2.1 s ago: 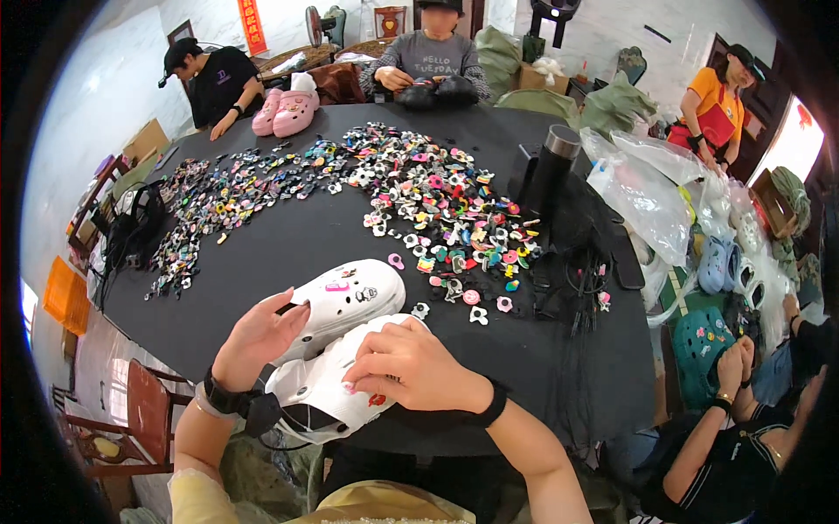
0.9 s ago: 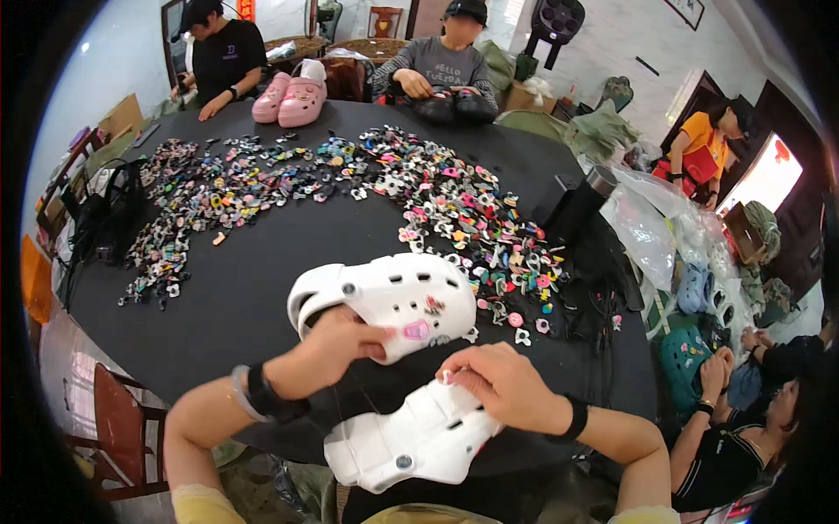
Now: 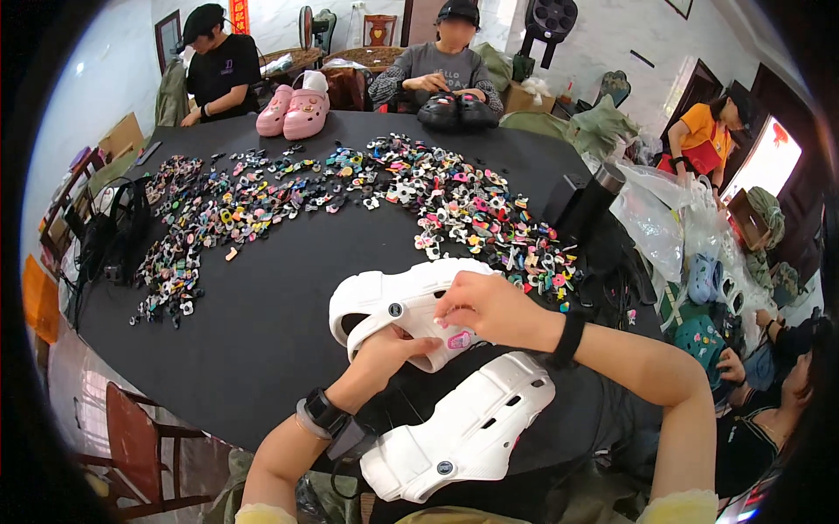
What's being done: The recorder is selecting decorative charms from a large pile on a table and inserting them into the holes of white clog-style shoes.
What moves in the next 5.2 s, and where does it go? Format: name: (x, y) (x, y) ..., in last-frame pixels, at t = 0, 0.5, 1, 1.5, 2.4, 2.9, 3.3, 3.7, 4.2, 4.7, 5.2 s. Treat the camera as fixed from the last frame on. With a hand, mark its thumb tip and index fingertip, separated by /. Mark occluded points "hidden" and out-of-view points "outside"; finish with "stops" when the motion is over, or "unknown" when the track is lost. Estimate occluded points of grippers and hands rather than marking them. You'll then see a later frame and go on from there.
white clog with pink charms: (409, 308) (406, 313) (407, 313) (402, 318) (402, 318) (415, 307) (412, 280) (403, 276) (387, 274) (415, 293) (409, 304)
pink bow charm: (440, 321) (439, 330) hidden hidden hidden (421, 316) (390, 281) (390, 280) (363, 266) (395, 275) hidden
left hand: (439, 343)/(435, 322) (444, 338)/(439, 325) (440, 327)/(441, 318) (441, 332)/(444, 326) (434, 331)/(439, 335) (410, 321)/(413, 309) (381, 319)/(384, 291) (404, 325)/(402, 291) (359, 311)/(370, 303) (392, 315)/(393, 315) (365, 311)/(373, 298)
right hand: (447, 318)/(443, 311) (450, 326)/(451, 317) (449, 328)/(452, 323) (448, 328)/(426, 285) (444, 324)/(407, 275) (539, 260)/(524, 250) (511, 292)/(511, 282) (508, 319)/(510, 301) (518, 291)/(518, 280) (530, 285)/(528, 266) (508, 294)/(513, 290)

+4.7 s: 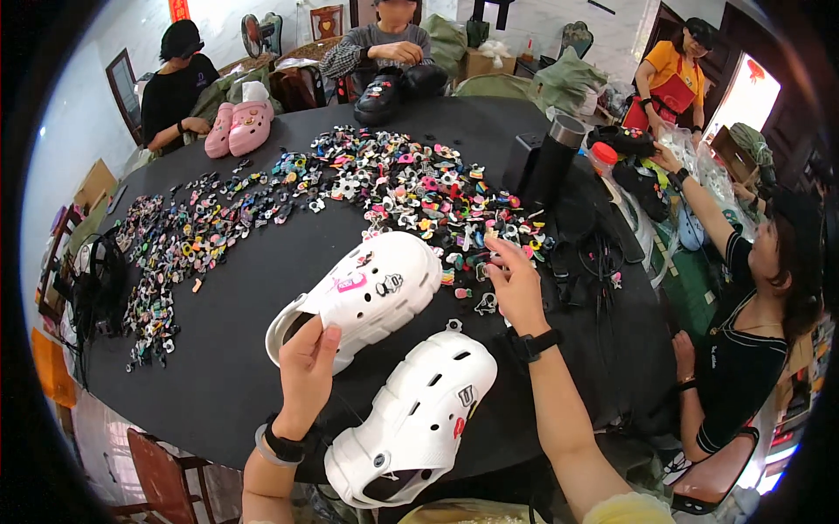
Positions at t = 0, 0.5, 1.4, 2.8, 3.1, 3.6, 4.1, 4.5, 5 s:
white clog with pink charms: (357, 299) (347, 312) (327, 290) (354, 306) (342, 308) (313, 315) (287, 316) (299, 322) (323, 327)
pink bow charm: (333, 284) hidden hidden hidden (317, 296) (315, 297) hidden hidden hidden
red charm: hidden hidden hidden (466, 267) (484, 261) (329, 323) (295, 307) (322, 307) (343, 326)
left hand: (336, 326)/(340, 325) (303, 330)/(313, 312) (274, 353)/(284, 325) (329, 339)/(339, 326) (331, 341)/(342, 325) (327, 334)/(345, 321) (309, 316)/(333, 316) (322, 322)/(343, 325) (345, 339)/(360, 329)
right hand: (494, 264)/(489, 244) (471, 278)/(477, 271) (502, 251)/(502, 250) (477, 266)/(465, 267) (497, 260)/(490, 259) (359, 311)/(363, 307) (331, 295)/(327, 288) (361, 298)/(327, 245) (377, 326)/(342, 292)

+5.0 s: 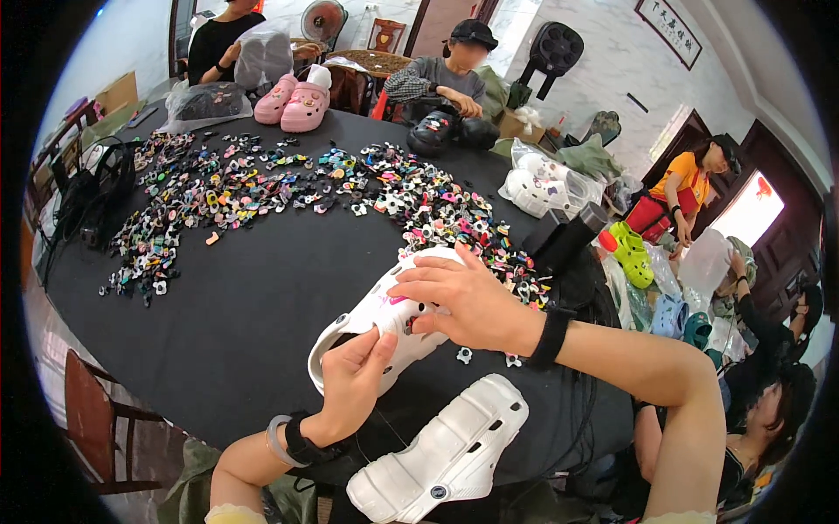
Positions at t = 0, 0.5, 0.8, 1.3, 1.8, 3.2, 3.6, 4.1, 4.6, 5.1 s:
white clog with pink charms: (385, 320) (386, 321) (388, 317) (366, 311) (364, 310) (345, 302) stops
white clog with letter charms: (442, 452) (442, 452) (442, 452) (442, 452) (442, 452) (426, 351) (397, 387) (414, 393) (408, 374) (411, 375)
red charm: (412, 322) (416, 326) (388, 301) (364, 279) hidden (366, 285) stops
left hand: (389, 337)/(399, 332) (398, 339)/(405, 342) (368, 307)/(384, 308) (333, 287)/(352, 287) (333, 278)/(350, 283) (378, 416)/(372, 421) (400, 429)/(405, 408) (417, 403)/(420, 396) (390, 390)/(389, 391) (395, 390)/(390, 390)
right hand: (418, 333)/(397, 293) (424, 326)/(405, 298) (399, 306)/(385, 276) (377, 293)/(372, 273) (361, 271)/(373, 263) (453, 380)/(473, 341) (417, 439)/(435, 397) (546, 329)/(547, 322) (513, 346)/(516, 337) (524, 338)/(519, 336)

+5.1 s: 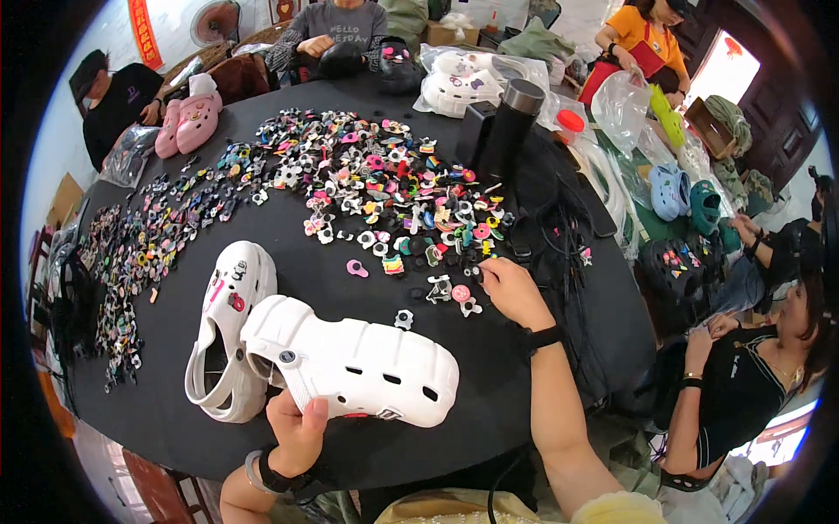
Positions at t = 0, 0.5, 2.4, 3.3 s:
right hand: (484, 271)/(481, 270) (486, 263)/(482, 247) (482, 263)/(471, 238) (493, 268)/(481, 246)

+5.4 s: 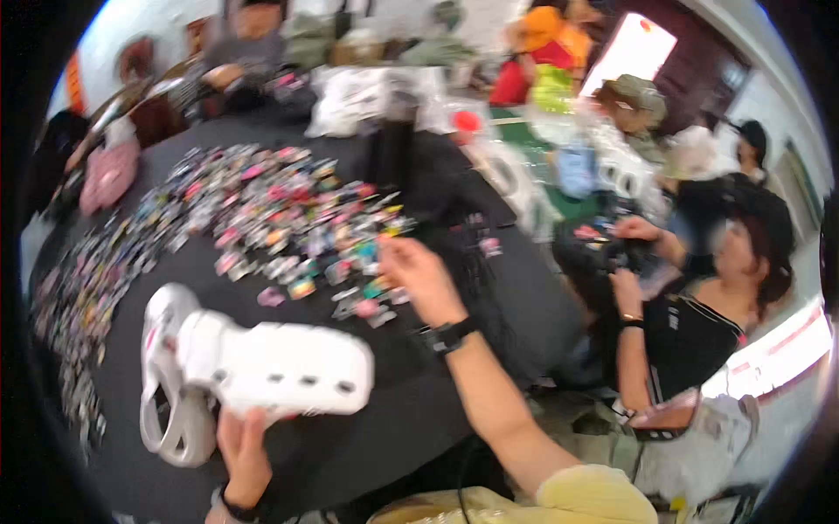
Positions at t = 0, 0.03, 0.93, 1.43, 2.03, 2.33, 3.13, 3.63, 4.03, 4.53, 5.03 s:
white clog with letter charms: (275, 367) (282, 364) (265, 351) (261, 346) (263, 343) (250, 353) (267, 354) (256, 346) (265, 347) (317, 389) (319, 391)
blue and green charm: hidden hidden (316, 388) (311, 389) (302, 399) (293, 403) (302, 388) (288, 383) (294, 360) (287, 350) (302, 341)
left hand: (252, 414)/(248, 387) (257, 411)/(253, 384) (275, 394)/(281, 377) (280, 391)/(290, 378) (287, 396)/(293, 381) (284, 403)/(287, 385) (267, 394)/(277, 374) (270, 398)/(274, 369) (295, 400)/(291, 373) (305, 402)/(297, 381) (194, 404)/(177, 400)
right hand: (382, 257)/(376, 245) (389, 253)/(384, 242) (314, 403)/(301, 393) (308, 401)/(304, 389) (305, 402)/(294, 388) (297, 400)/(226, 362) (307, 385)/(272, 357) (298, 392)/(284, 382) (311, 371)/(302, 344) (443, 413)/(428, 377) (417, 457)/(383, 434)

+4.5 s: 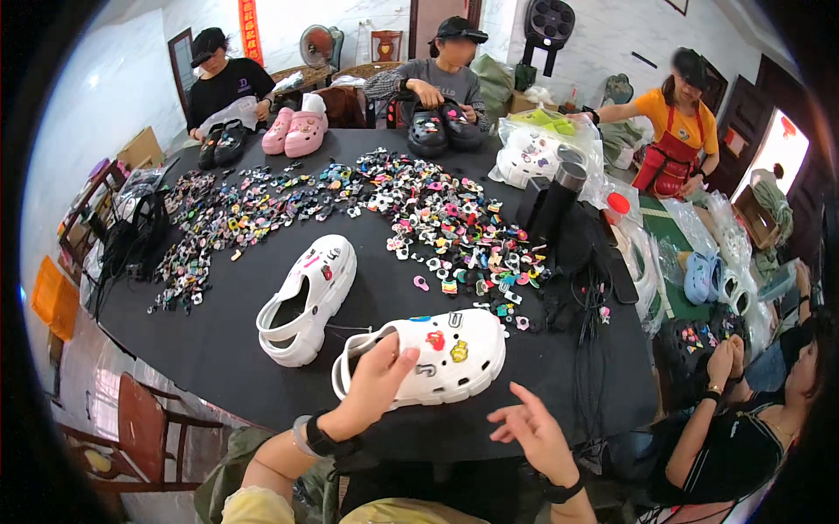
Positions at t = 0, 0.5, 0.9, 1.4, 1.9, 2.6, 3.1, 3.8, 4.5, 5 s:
white clog with pink charms: (308, 296) (312, 292) (367, 306) (417, 377) (432, 386) (504, 406) (699, 237) (671, 244) stops
white clog with letter charms: (426, 356) (427, 359) (431, 362) (498, 361) (514, 373) (563, 352) (682, 291) (670, 298) stops
pink bow charm: hidden hidden hidden (402, 341) (419, 377) (533, 416) hidden hidden hidden hidden
red charm: (326, 271) (323, 269) (364, 301) (430, 348) (466, 364) hidden hidden hidden hidden hidden
blue and green charm: (419, 318) (435, 317) (442, 321) (463, 347) (498, 348) (576, 369) hidden hidden hidden hidden
left hand: (416, 356)/(417, 342) (315, 324)/(300, 316) (364, 343)/(356, 329) (436, 426)/(425, 399) (401, 446)/(379, 407) (413, 410)/(404, 381) (422, 410)/(416, 387) (413, 413)/(409, 392) (421, 415)/(418, 393) unknown
right hand: (511, 417)/(513, 387) (471, 441)/(452, 418) (416, 391)/(417, 387) (508, 411)/(535, 365) (481, 437)/(505, 390) (569, 411)/(559, 391) (720, 266)/(708, 264) (435, 306)/(420, 295) (472, 281)/(484, 274) (489, 265)/(510, 247)

